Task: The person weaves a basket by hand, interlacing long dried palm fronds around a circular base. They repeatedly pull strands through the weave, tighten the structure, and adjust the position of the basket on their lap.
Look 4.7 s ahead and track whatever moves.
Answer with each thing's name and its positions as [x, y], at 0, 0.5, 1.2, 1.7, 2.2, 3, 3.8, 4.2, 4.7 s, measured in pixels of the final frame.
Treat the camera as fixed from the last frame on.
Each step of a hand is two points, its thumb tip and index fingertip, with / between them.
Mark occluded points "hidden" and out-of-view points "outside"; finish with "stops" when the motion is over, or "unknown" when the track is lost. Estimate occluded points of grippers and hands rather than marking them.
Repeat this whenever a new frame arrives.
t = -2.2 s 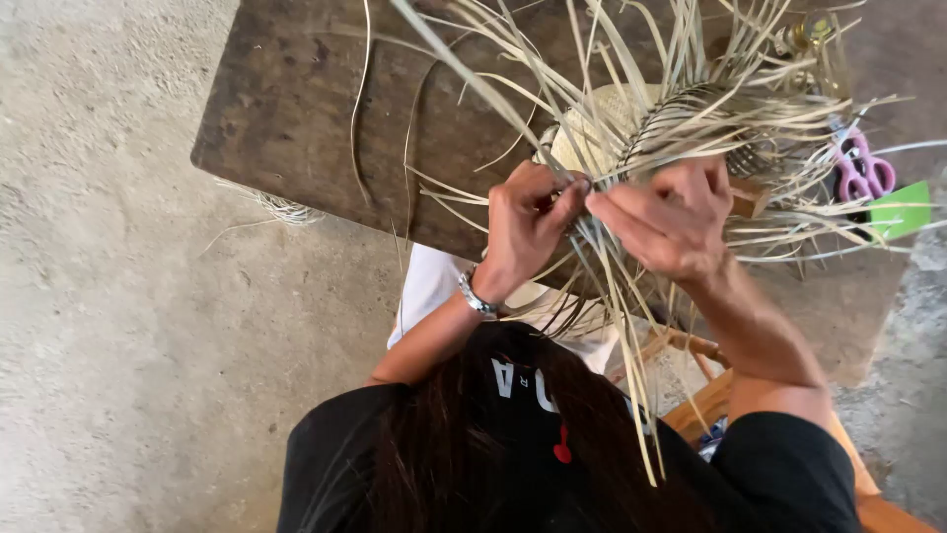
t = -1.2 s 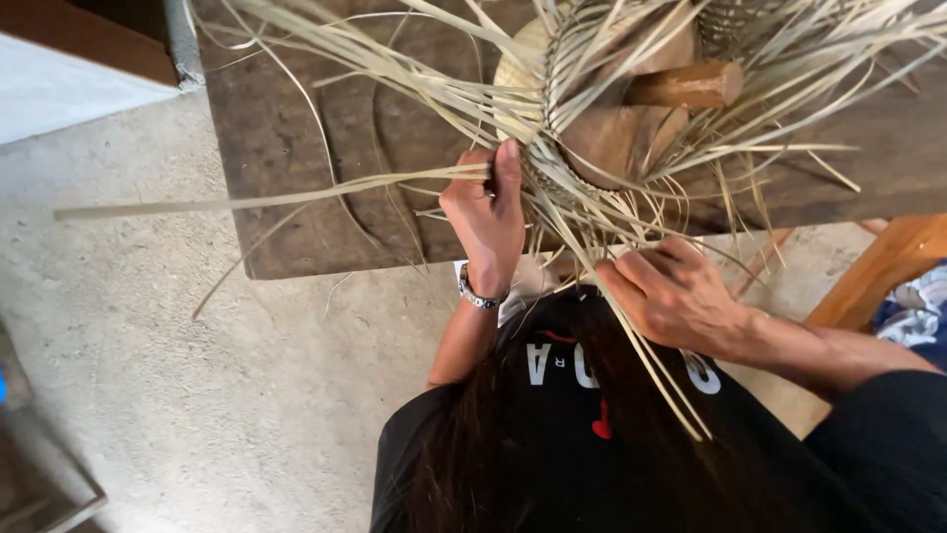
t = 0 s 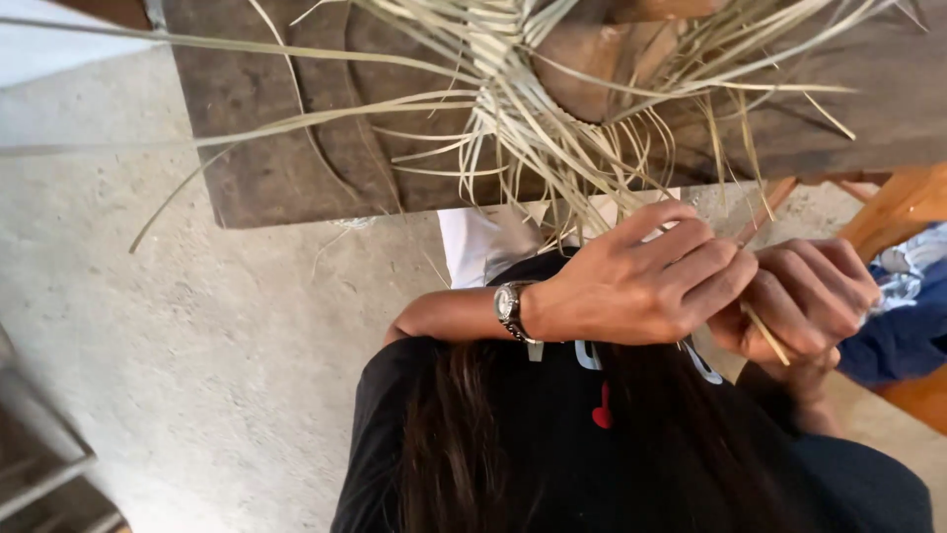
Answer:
woven palm basket on wooden mold: [555, 52] [520, 57] [518, 34] [518, 34] [530, 26] [552, 13] [542, 23] [542, 17] [552, 12]
short pale palm strip: [764, 333] [755, 310] [638, 197] [293, 152] [314, 112] stops
left hand: [729, 265]/[743, 253] [715, 260]/[701, 268] [616, 300]/[690, 249] [349, 174]/[331, 156] [512, 135]/[488, 105] [511, 108]/[486, 137] [494, 100]/[440, 92] [493, 61]/[485, 68] [519, 62]/[513, 90]
right hand: [738, 276]/[744, 291] [863, 254]/[872, 265] [740, 321]/[687, 278] [529, 189]/[540, 61] [563, 144]/[558, 155] [544, 134]/[550, 156] [533, 167]/[533, 166] [530, 175]/[527, 169] [589, 17]/[581, 29]

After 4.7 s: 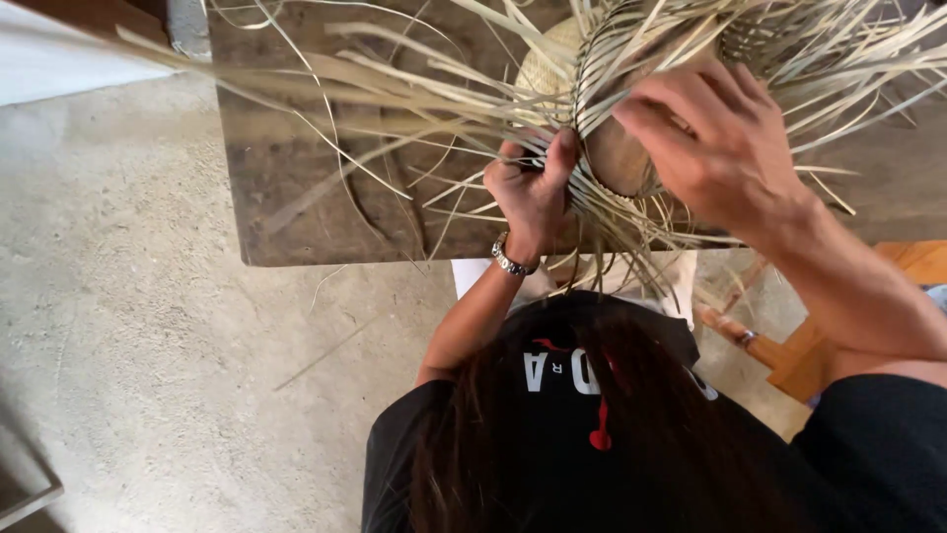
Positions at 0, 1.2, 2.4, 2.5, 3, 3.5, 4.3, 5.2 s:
woven palm basket on wooden mold: [604, 96] [604, 128] [624, 117] [624, 117] [620, 112] [627, 98] [577, 124] [547, 123]
left hand: [568, 135]/[557, 156] [565, 127]/[560, 134] [557, 134]/[550, 151] [561, 136]/[553, 145] [543, 136]/[541, 141] [583, 120]/[560, 130] [532, 194]/[522, 193] [520, 200]/[537, 199]

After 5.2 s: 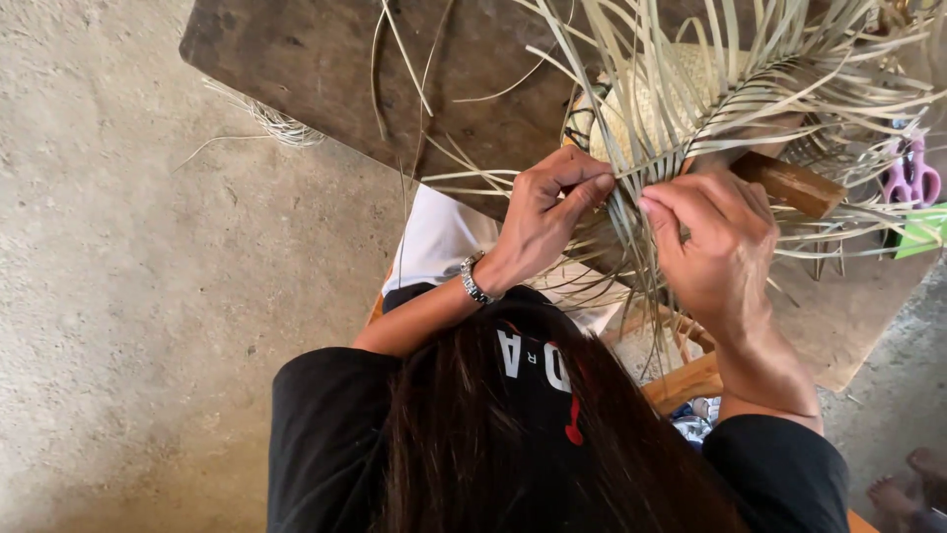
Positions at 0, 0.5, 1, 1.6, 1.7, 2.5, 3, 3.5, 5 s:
woven palm basket on wooden mold: [681, 121] [684, 121] [685, 121] [680, 118] [680, 117] [681, 117] [686, 122] [693, 113] [608, 133]
left hand: [607, 179]/[616, 187] [601, 179]/[618, 178] [616, 184]/[623, 185] [604, 180]/[621, 179] [605, 180]/[621, 180] [611, 180]/[620, 187] [614, 182]/[623, 189] [617, 175]/[629, 181] [596, 207]/[605, 198]
right hand: [642, 191]/[647, 194] [651, 193]/[654, 188] [650, 192]/[658, 178] [648, 192]/[656, 180] [652, 192]/[657, 180] [646, 197]/[647, 182] [637, 173]/[633, 173] [641, 183]/[633, 170] [653, 155]/[630, 137]

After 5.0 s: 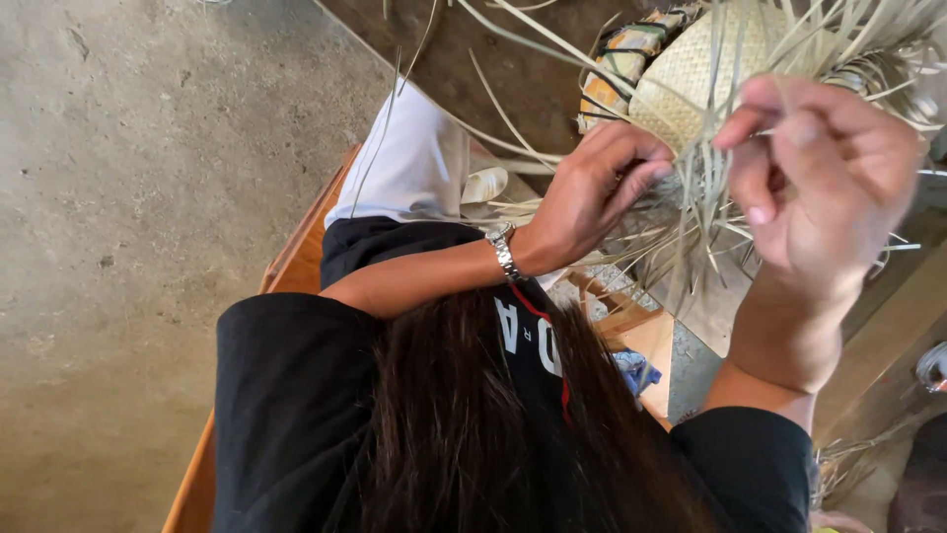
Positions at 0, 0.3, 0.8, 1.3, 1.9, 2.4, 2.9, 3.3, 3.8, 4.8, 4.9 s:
woven palm basket on wooden mold: [718, 89] [726, 87] [738, 90] [755, 89] [750, 91] [765, 86] stops
left hand: [665, 171]/[665, 162] [666, 162]/[670, 163] [669, 166]/[660, 166] [694, 173]/[678, 181] [656, 170]/[659, 161] [659, 158]/[660, 153] [674, 143]/[667, 153] [670, 147]/[662, 159] [682, 152]/[668, 164] [669, 159]/[683, 164] [677, 160]/[681, 168]
right hand: [786, 129]/[757, 101] [685, 176]/[689, 166] [668, 148]/[675, 144] [660, 202]/[663, 214] [656, 185]/[645, 185] [617, 190]/[653, 180] [675, 179]/[674, 178] [684, 178]/[678, 182] [706, 154]/[702, 165] [692, 173]/[670, 173] [696, 177]/[671, 172]

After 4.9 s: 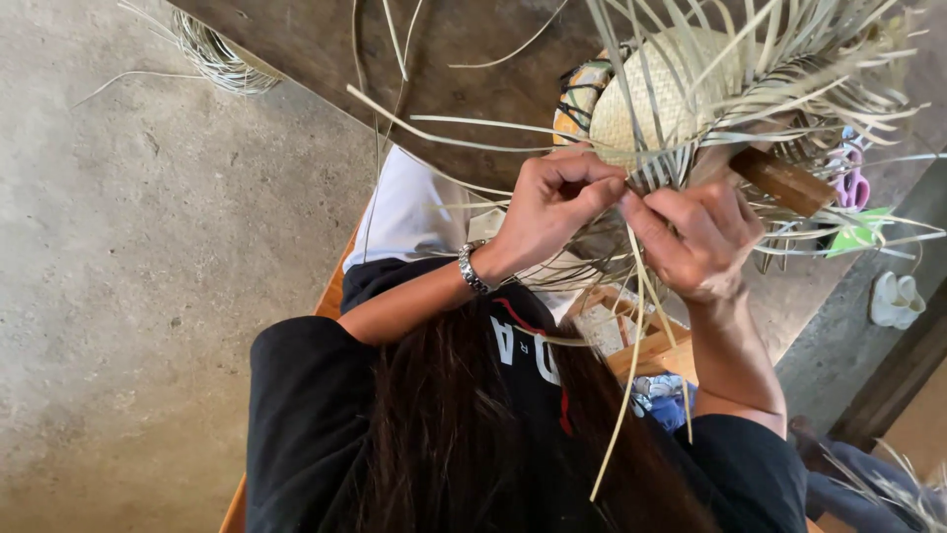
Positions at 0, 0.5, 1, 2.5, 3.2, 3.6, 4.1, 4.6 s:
woven palm basket on wooden mold: [688, 110] [686, 109] [687, 108] [707, 123] [701, 112] stops
left hand: [622, 185]/[628, 192] [616, 186]/[614, 186] [617, 178]/[625, 169] [632, 186]/[626, 191] [607, 179]/[610, 181] [620, 182]/[615, 184] [607, 177]/[615, 181] [614, 177]/[618, 172]
right hand: [641, 198]/[620, 196] [621, 153]/[648, 145] [624, 190]/[636, 193] [509, 266]/[510, 267] [616, 189]/[627, 193] [627, 187]/[634, 194] [622, 188]/[630, 190] [639, 190]/[644, 187]

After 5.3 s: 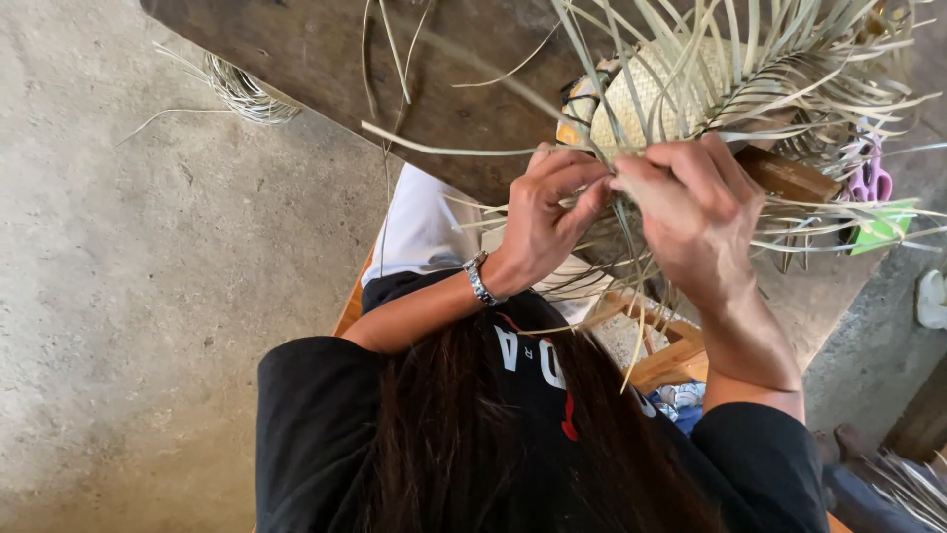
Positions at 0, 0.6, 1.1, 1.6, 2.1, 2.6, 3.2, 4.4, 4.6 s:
woven palm basket on wooden mold: [684, 108] [688, 108] [691, 109] [693, 106] [697, 111] [723, 113] [705, 105] stops
left hand: [606, 180]/[616, 183] [610, 183]/[621, 183] [615, 179]/[624, 177] [614, 178]/[611, 181] [607, 174]/[616, 178] [603, 187]/[602, 190] [617, 186]/[609, 170] [605, 162]/[602, 154] [609, 159]/[599, 152]
right hand: [619, 159]/[620, 160] [618, 169]/[620, 167] [635, 197]/[624, 196] [628, 169]/[645, 172] [632, 200]/[632, 209] [648, 196]/[641, 209] [658, 194]/[674, 183] [642, 190]/[639, 199] [649, 189]/[639, 200]

